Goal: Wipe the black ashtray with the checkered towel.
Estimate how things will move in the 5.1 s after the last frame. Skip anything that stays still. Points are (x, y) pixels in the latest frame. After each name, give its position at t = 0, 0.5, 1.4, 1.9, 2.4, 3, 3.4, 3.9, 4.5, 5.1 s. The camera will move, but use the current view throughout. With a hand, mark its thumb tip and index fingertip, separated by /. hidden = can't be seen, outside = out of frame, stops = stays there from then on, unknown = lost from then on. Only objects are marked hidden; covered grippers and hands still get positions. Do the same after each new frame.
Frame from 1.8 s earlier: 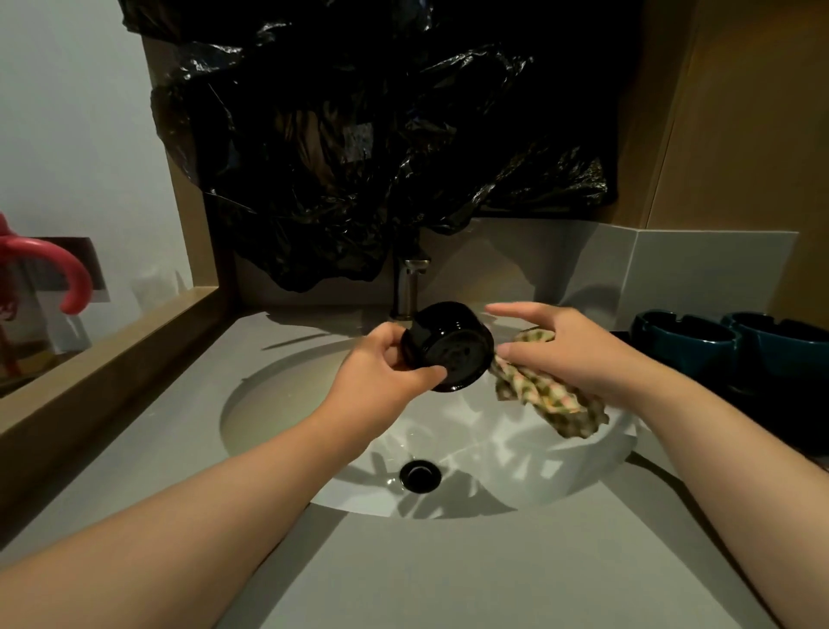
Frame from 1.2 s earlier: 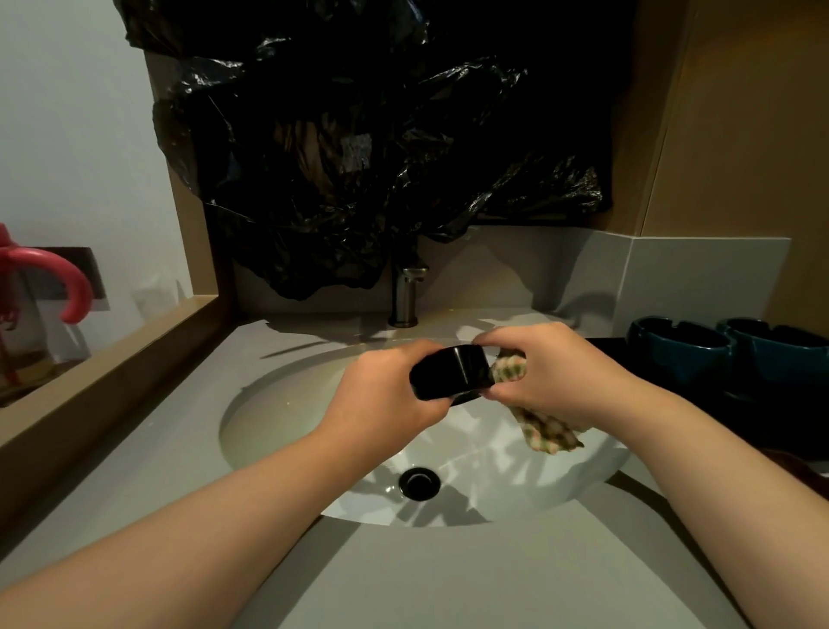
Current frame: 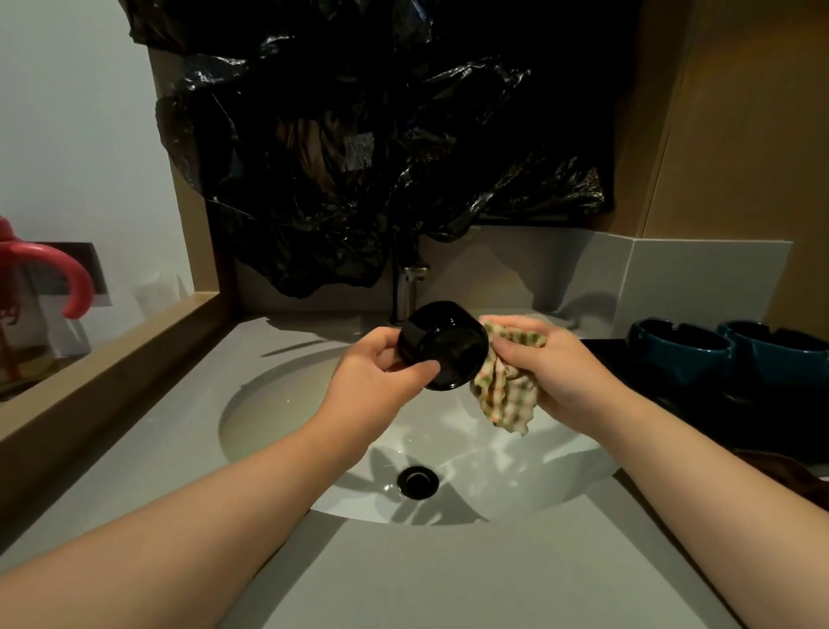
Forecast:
black ashtray: (443, 345) (434, 345) (432, 378) (426, 376) (413, 368) (428, 359) (434, 368) (428, 369) (449, 387) (450, 385)
checkered towel: (506, 380) (526, 366) (476, 381) (471, 379) (468, 385) (502, 342) (484, 367) (476, 393) (486, 362) (508, 392)
left hand: (436, 365)/(427, 345) (424, 349)/(419, 353) (423, 365)/(434, 364) (409, 364)/(423, 359) (399, 361)/(398, 357) (391, 356)/(413, 346) (402, 356)/(427, 348) (400, 359)/(414, 350) (419, 369)/(439, 363) (423, 369)/(443, 370)
right hand: (486, 341)/(475, 322) (508, 333)/(511, 315) (461, 358)/(459, 335) (448, 357)/(439, 340) (455, 377)/(435, 362) (511, 334)/(489, 305) (467, 362)/(454, 347) (463, 384)/(440, 375) (491, 357)/(464, 342) (506, 373)/(475, 369)

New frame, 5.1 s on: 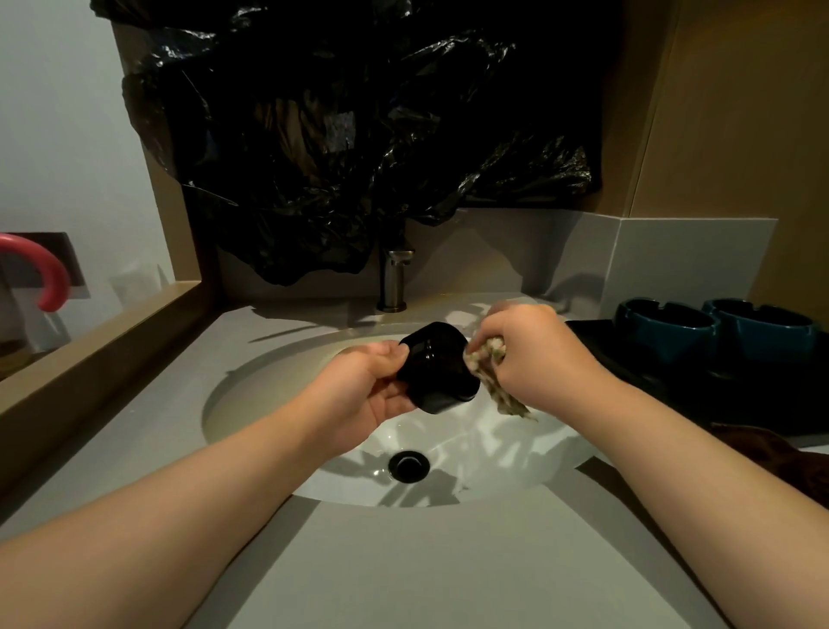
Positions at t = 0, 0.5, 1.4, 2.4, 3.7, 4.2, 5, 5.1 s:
black ashtray: (437, 368) (409, 349) (451, 368) (417, 359) (424, 365) (439, 390) (429, 379) (426, 371)
checkered towel: (495, 374) (523, 396) (535, 426) (436, 348) (446, 378) (461, 373) (441, 360) (439, 373)
left hand: (409, 353)/(429, 353) (393, 340)/(406, 344) (411, 335)/(434, 376) (407, 336)/(414, 353) (414, 337)/(427, 358) (420, 351)/(418, 377) (411, 343)/(408, 368) (412, 340)/(405, 365)
right hand: (493, 355)/(461, 352) (512, 350)/(492, 351) (467, 354)/(463, 380) (423, 370)/(424, 353) (431, 364)/(435, 384) (479, 359)/(443, 356) (461, 367)/(438, 365) (462, 373)/(460, 378)

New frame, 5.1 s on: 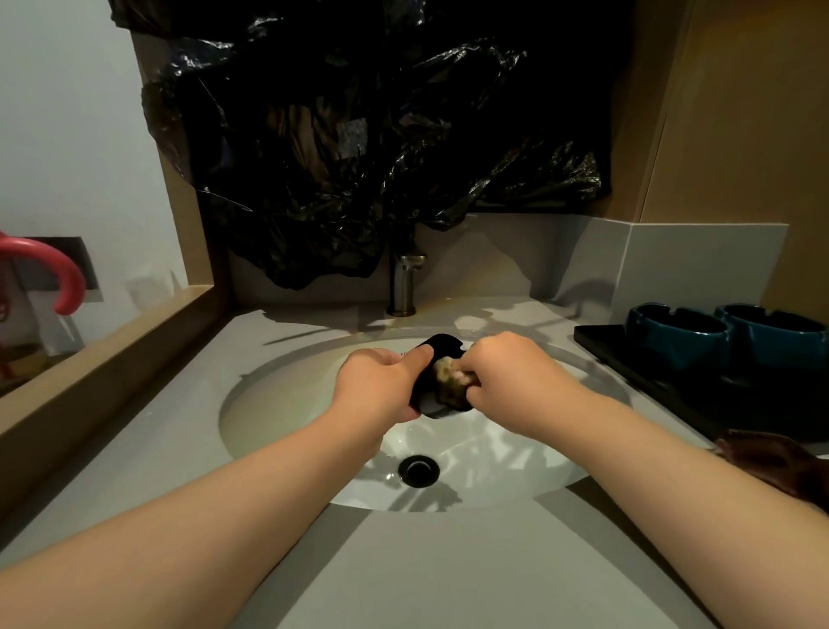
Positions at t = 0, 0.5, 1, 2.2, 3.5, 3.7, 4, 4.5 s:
black ashtray: (439, 376) (439, 375) (436, 370) (436, 367) (435, 388) (435, 387) (445, 373) (615, 346)
checkered towel: (452, 377) (452, 375) (460, 365) (449, 379) (442, 369) (459, 409) (469, 391) outside
left hand: (426, 345)/(418, 370) (426, 346)/(428, 370) (430, 342)/(435, 360) (420, 342)/(422, 361) (423, 346)/(415, 372) (435, 354)/(415, 382) (444, 346)/(431, 366) (596, 322)/(573, 339)
right hand: (475, 378)/(472, 383) (435, 388)/(448, 398) (446, 339)/(452, 349) (421, 405)/(418, 379) (472, 388)/(445, 394) (446, 401)/(448, 416) (493, 386)/(463, 389) outside/(817, 281)

